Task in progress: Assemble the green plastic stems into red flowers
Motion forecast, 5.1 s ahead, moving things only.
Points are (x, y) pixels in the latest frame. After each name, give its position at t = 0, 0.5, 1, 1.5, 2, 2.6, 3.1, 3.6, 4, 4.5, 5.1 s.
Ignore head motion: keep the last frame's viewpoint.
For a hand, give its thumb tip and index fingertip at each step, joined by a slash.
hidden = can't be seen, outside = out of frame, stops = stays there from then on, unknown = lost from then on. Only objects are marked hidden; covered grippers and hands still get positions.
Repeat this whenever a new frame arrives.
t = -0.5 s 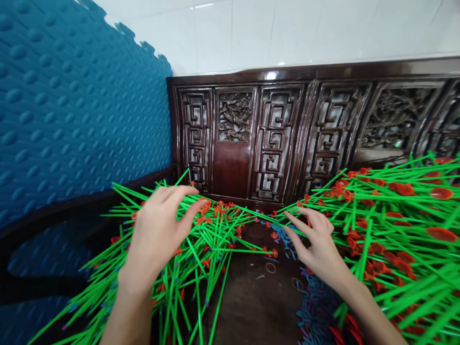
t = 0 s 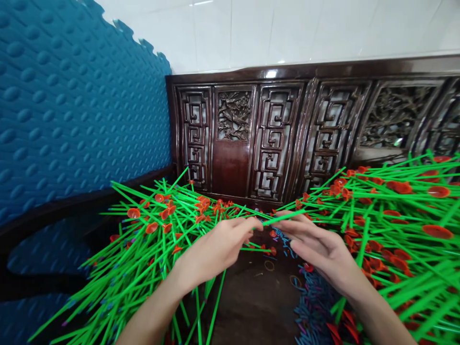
green plastic stem: (283, 218) (251, 225) (245, 206) (249, 217) (244, 219) (249, 222) (250, 222) (250, 225) (250, 226) (252, 230) (251, 235)
left hand: (249, 236)/(263, 229) (238, 216)/(248, 218) (246, 216)/(242, 223) (243, 219)/(254, 210) (242, 219)/(253, 215) (239, 221)/(251, 219) (237, 222)/(251, 219) (238, 223)/(251, 222) (244, 226)/(252, 224) (239, 228)/(252, 229) (242, 226)/(262, 229)
right hand: (289, 243)/(277, 228) (306, 307)/(301, 293) (305, 305)/(305, 299) (305, 297)/(301, 298) (295, 269)/(292, 270) (293, 234)/(291, 235) (294, 234)/(293, 234) (293, 238)/(292, 234) (294, 237)/(295, 234) (291, 246)/(292, 243) (261, 281)/(263, 276)

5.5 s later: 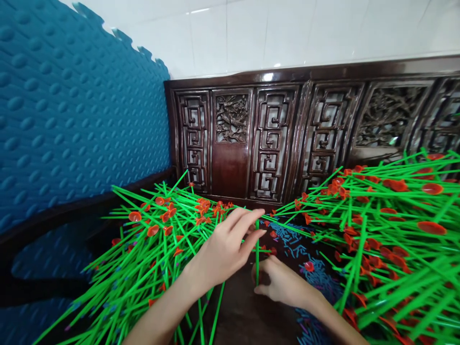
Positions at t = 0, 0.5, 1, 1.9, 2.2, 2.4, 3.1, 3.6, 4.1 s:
green plastic stem: (257, 251) (260, 257) (261, 255) (256, 223) (255, 226) (254, 227) (257, 242) stops
red plastic flower cup: (309, 266) (309, 266) (309, 266) hidden hidden hidden (284, 232) (284, 240) (287, 247)
left hand: (260, 233)/(265, 216) (265, 243)/(266, 236) (268, 247)/(268, 241) (257, 230)/(271, 217) (256, 231)/(268, 224) (258, 232)/(265, 225) (265, 244)/(277, 234) (253, 243)/(280, 235) (272, 248)/(273, 242)

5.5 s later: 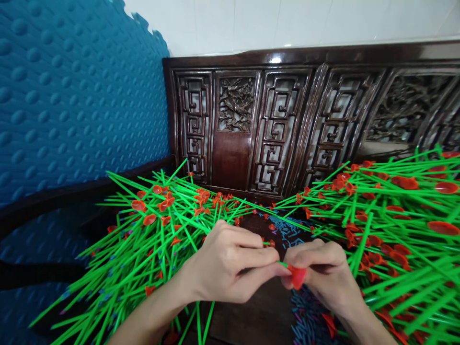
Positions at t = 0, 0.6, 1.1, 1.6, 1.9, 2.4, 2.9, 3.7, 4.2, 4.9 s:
green plastic stem: (277, 263) (277, 277) (284, 289) (282, 285) (279, 263) (284, 269) (235, 218) (152, 181) hidden hidden
red plastic flower cup: (297, 277) (293, 289) (305, 302) (300, 296) (312, 281) (311, 286) (264, 238) (153, 190) hidden hidden
left hand: (286, 272)/(272, 270) (282, 285)/(269, 278) (285, 288)/(274, 287) (286, 293)/(279, 285) (289, 272)/(287, 258) (279, 265)/(278, 266) (240, 224)/(247, 223) (142, 184)/(160, 167) (162, 190)/(184, 177) (203, 201)/(226, 193)
right hand: (294, 280)/(294, 273) (295, 300)/(292, 298) (295, 308)/(301, 303) (303, 305)/(294, 308) (314, 287)/(307, 278) (307, 293)/(312, 281) (281, 253)/(276, 240) (295, 232)/(295, 235) unknown

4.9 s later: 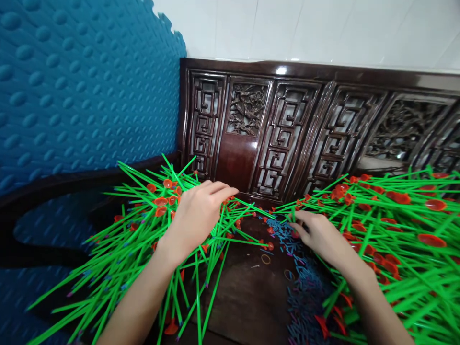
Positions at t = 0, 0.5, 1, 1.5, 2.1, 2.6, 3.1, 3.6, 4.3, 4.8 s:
green plastic stem with red flower cup: hidden (299, 230) (261, 209) (264, 208) (260, 208) (269, 215) (262, 217) (253, 203) (249, 244) (251, 249)
green plastic stem with red flower cup: hidden (304, 216) (311, 246) stops
left hand: (217, 198)/(238, 193) (281, 249)/(276, 242) (259, 221)/(266, 192) (261, 210)/(258, 216) (258, 212)/(264, 211) (257, 218)/(271, 212) (244, 215)/(265, 214) (256, 214)/(276, 215) (271, 220)/(274, 207) (281, 227)/(266, 224)
right hand: (291, 225)/(291, 230) (298, 226)/(298, 224) (303, 237)/(304, 235) (274, 249)/(276, 244) (313, 221)/(310, 212) (324, 220)/(328, 218) (312, 228)/(315, 226) (280, 264)/(276, 255) (250, 279)/(252, 273) (245, 273)/(249, 273)

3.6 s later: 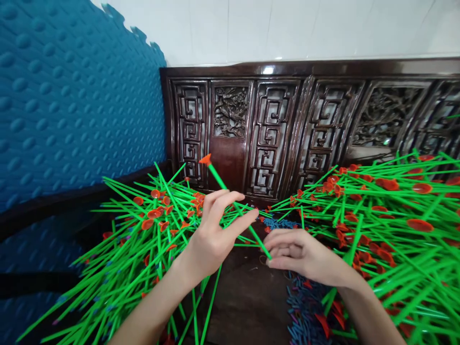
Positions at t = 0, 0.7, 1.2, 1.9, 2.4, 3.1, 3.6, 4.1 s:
green plastic stem with red flower cup: (237, 206) (240, 247) (243, 252) (247, 243) (248, 242) (189, 188) hidden hidden
green plastic stem with red flower cup: (303, 222) (303, 222) (303, 222) (303, 222) (303, 222) (297, 240) (296, 229) (245, 243)
left hand: (238, 218)/(257, 217) (255, 221)/(256, 209) (266, 228)/(252, 226) (260, 230)/(259, 226) (256, 229)/(259, 225) (192, 201)/(190, 205) (193, 184)/(186, 180) (264, 227)/(256, 221)
right hand: (268, 266)/(266, 256) (246, 282)/(248, 276) (241, 277)/(245, 276) (240, 272)/(243, 271) (238, 268)/(239, 270) (288, 241)/(288, 247) (284, 236)/(283, 244) (253, 281)/(249, 277)

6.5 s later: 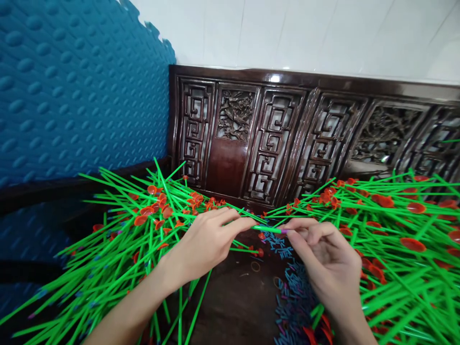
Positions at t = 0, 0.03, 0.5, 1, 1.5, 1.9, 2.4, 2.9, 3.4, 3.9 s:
green plastic stem with red flower cup: (244, 225) (244, 225) (245, 235) (253, 202) (238, 238) (245, 247) (248, 249) (249, 251) (245, 235) (169, 174)
left hand: (236, 228)/(254, 225) (236, 228)/(254, 225) (243, 235)/(256, 235) (248, 241)/(254, 243) (250, 225)/(253, 201) (252, 228)/(260, 216) (257, 242)/(262, 238) (259, 241)/(262, 238) (246, 227)/(252, 208) (183, 177)/(174, 171)
right hand: (293, 234)/(308, 248) (292, 235)/(307, 248) (285, 242)/(304, 258) (251, 272)/(253, 257) (243, 281)/(249, 278) (239, 286)/(241, 282) (237, 278)/(239, 276) (237, 277)/(240, 275) (247, 275)/(250, 266) (340, 236)/(341, 235)

